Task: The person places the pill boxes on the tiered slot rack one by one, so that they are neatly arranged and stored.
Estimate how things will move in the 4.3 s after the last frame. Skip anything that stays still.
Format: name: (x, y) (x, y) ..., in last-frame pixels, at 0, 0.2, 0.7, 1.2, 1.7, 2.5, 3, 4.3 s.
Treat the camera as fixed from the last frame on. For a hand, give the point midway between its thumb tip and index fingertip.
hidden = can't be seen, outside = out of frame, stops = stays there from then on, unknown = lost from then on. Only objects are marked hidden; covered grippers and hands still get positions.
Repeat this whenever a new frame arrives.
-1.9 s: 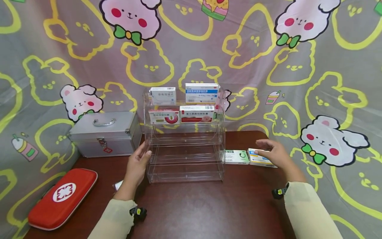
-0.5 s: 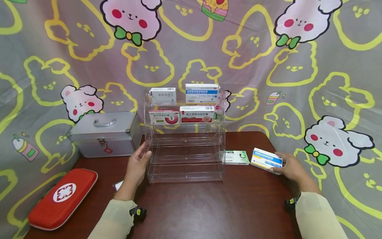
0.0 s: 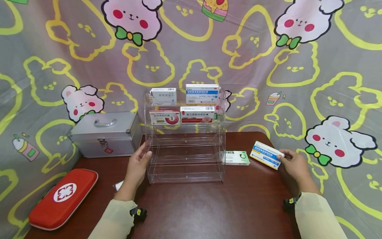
blue, white and yellow pill box: (266, 155) (266, 150) (259, 137) (238, 129) (205, 120) (178, 130) (170, 130) (165, 135)
right hand: (280, 154) (280, 150) (275, 136) (254, 127) (221, 116) (189, 127) (181, 126) (179, 132)

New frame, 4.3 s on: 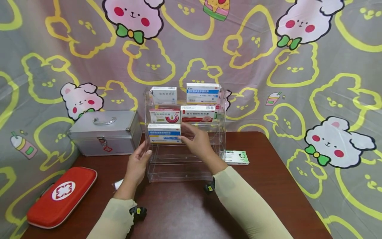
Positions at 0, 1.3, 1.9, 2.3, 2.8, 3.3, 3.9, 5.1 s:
white and green pill box: (236, 157) (236, 157) (235, 158) (240, 157) (243, 157) (245, 158) (245, 139) (230, 122)
right hand: (179, 131) (245, 155) (243, 157) (249, 160) (254, 157) (256, 157) (260, 136) (244, 115)

